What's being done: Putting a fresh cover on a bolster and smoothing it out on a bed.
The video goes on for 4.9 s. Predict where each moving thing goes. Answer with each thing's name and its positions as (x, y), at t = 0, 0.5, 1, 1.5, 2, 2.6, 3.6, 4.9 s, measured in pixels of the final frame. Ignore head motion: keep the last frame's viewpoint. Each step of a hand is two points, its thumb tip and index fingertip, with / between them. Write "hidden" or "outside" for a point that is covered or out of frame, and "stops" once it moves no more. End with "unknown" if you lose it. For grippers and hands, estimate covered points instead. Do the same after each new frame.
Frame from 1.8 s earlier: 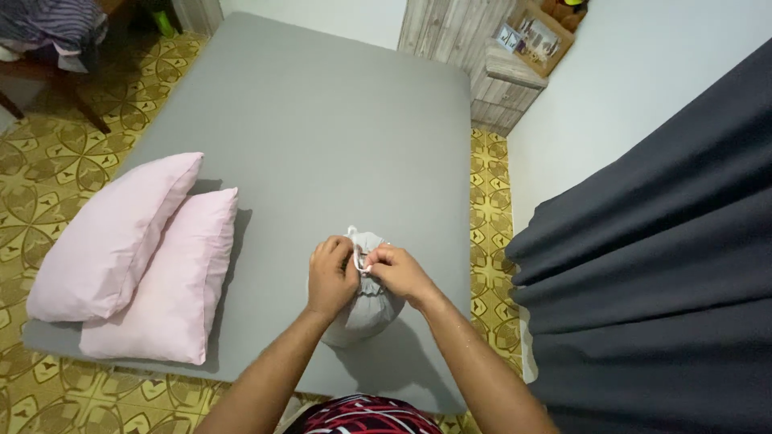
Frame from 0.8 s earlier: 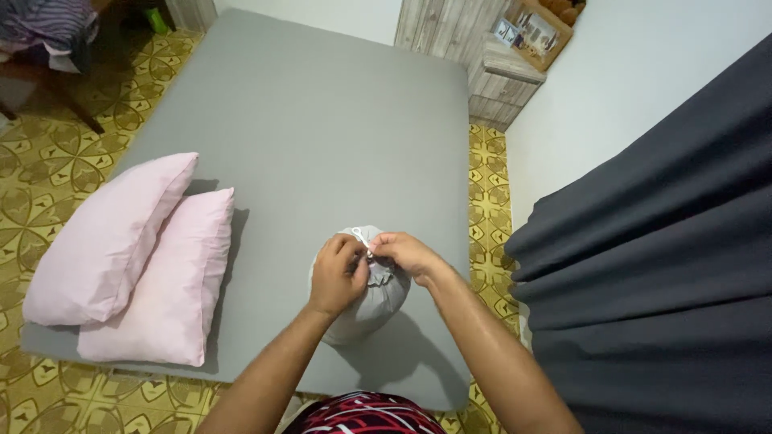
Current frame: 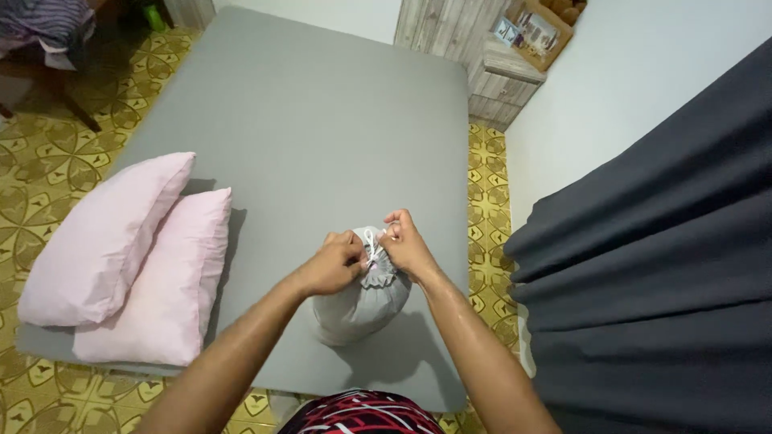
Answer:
bolster in grey drawstring cover: (361, 293) (367, 279) (364, 253) (368, 261) (360, 261) (352, 265) (336, 250) (314, 213)
left hand: (363, 266)/(362, 263) (379, 300)/(376, 241) (348, 243)/(337, 218) (343, 277)/(324, 267) (340, 275)/(328, 271) (308, 287)/(315, 269) (323, 230)/(311, 227) (297, 151)/(280, 155)
right hand: (378, 236)/(385, 222) (387, 269)/(396, 233) (382, 300)/(409, 245) (392, 266)/(389, 250) (399, 262)/(403, 265) (394, 256)/(394, 258) (383, 254)/(388, 260) (353, 247)/(349, 234)

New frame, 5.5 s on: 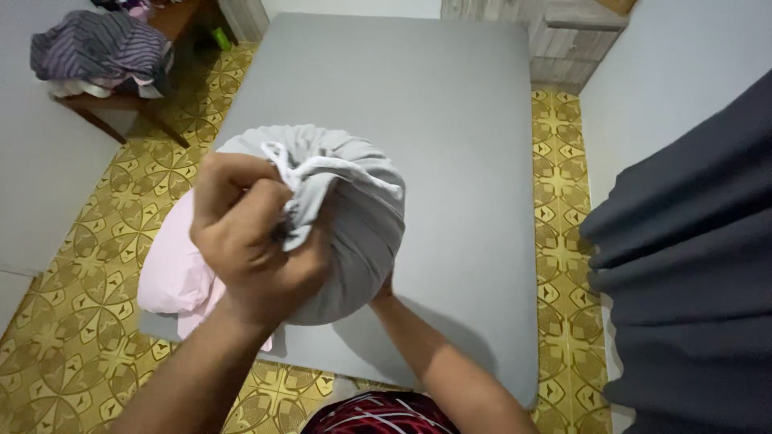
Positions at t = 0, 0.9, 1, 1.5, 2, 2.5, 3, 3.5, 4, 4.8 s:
bolster in grey drawstring cover: (338, 235) (361, 256) (370, 258) (381, 285) (402, 321) (401, 321) (381, 296) (379, 299) (364, 295) (354, 289)
left hand: (305, 205)/(286, 209) (286, 210)/(249, 260) (327, 205)/(283, 242) (313, 262)/(308, 253) (352, 326)/(343, 304) (339, 327)/(343, 305) (324, 338)/(333, 313) (354, 335)/(355, 328) (332, 302)/(335, 278) (359, 309)/(327, 282)
right hand: (377, 229)/(358, 205) (441, 232)/(428, 261) (460, 243)/(436, 265) (481, 270)/(467, 290) (459, 297)/(460, 313) (450, 320)/(452, 319) (444, 303)/(448, 305) (430, 290)/(431, 283) (407, 282)/(413, 288) (409, 280)/(412, 293)

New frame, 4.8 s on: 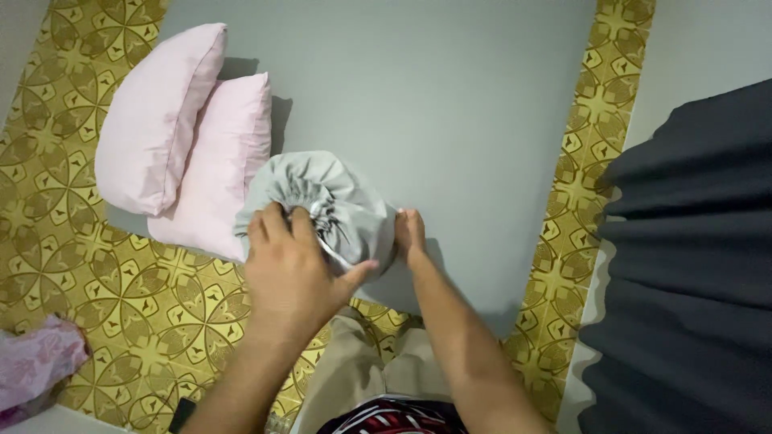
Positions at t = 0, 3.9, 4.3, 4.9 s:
bolster in grey drawstring cover: (338, 219) (254, 183) (244, 191) (274, 180)
right hand: (400, 209)/(402, 222) (395, 143)/(389, 144) (399, 131)/(396, 136) (418, 139)/(418, 148)

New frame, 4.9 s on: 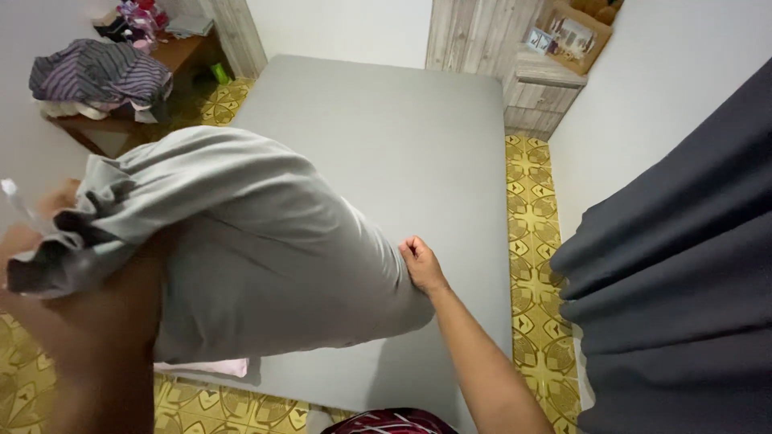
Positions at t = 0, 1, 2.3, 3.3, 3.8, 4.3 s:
bolster in grey drawstring cover: (296, 259) (360, 239) (429, 272) (446, 298) (443, 314) (435, 294)
left hand: (172, 213)/(129, 207) (335, 181)/(330, 165) (372, 315)/(367, 313) (374, 286)/(374, 289) (356, 299)/(356, 303) (374, 294)/(370, 301)
right hand: (400, 243)/(401, 250) (431, 218)/(421, 208) (500, 259)/(498, 251) (510, 271)/(508, 269) (511, 274)/(511, 277) (480, 244)/(486, 253)

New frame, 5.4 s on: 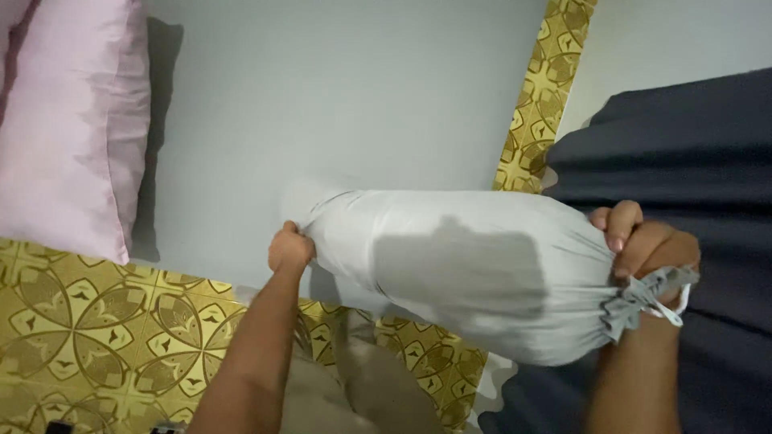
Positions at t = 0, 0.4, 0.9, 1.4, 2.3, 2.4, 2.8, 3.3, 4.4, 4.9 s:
bolster in grey drawstring cover: (434, 259) (438, 272) (432, 241) (375, 231) (363, 211) (351, 202) (339, 198) (350, 204) (350, 204) (356, 201)
left hand: (301, 237)/(296, 233) (334, 207)/(330, 212) (285, 227)/(273, 222) (256, 239)/(244, 231) (244, 208)/(244, 212) (255, 210)/(253, 214) (267, 210)/(250, 197) (255, 214)/(251, 186) (218, 182)/(196, 183) (219, 176)/(208, 189)
right hand: (672, 284)/(638, 285) (678, 330)/(665, 335) (651, 269)/(663, 252) (547, 240)/(531, 231) (534, 243)/(528, 245) (499, 249)/(495, 248) (400, 242)/(397, 222) (380, 226)/(381, 201) (370, 221)/(377, 204) (363, 198)/(370, 202)

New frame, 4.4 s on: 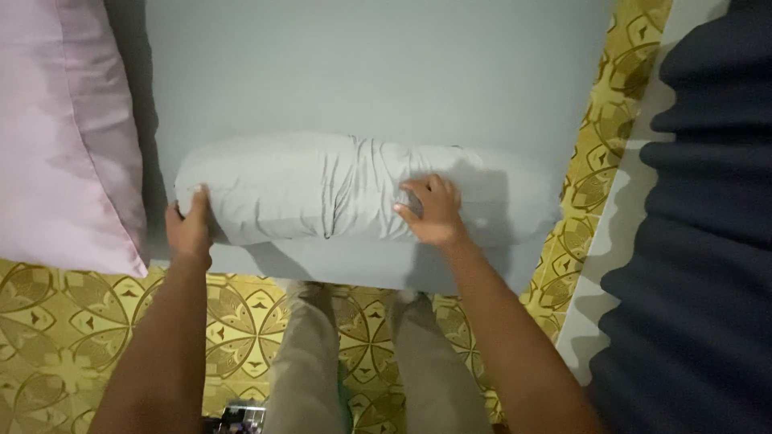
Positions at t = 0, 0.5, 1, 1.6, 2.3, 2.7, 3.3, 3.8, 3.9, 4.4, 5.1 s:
bolster in grey drawstring cover: (368, 190) (376, 188) (371, 187) (380, 185) (386, 188) (382, 189) (382, 189) (370, 197) (370, 195) (386, 194) (378, 199)
left hand: (200, 192)/(182, 195) (198, 186)/(193, 202) (175, 173)/(171, 184) (307, 188)/(302, 170) (236, 183)/(232, 178) (189, 179)/(186, 180) (207, 150)/(183, 172) (180, 165)/(180, 182) (178, 167)/(184, 180) (206, 150)/(195, 160) (191, 156)/(183, 166)
right hand: (397, 212)/(404, 187) (382, 183)/(393, 188) (388, 195)/(398, 204) (403, 193)/(413, 201) (442, 176)/(448, 178) (450, 179)/(457, 177) (461, 163)/(487, 164) (504, 179)/(510, 183) (504, 184)/(510, 190) (416, 189)/(430, 176) (424, 191)/(430, 195)

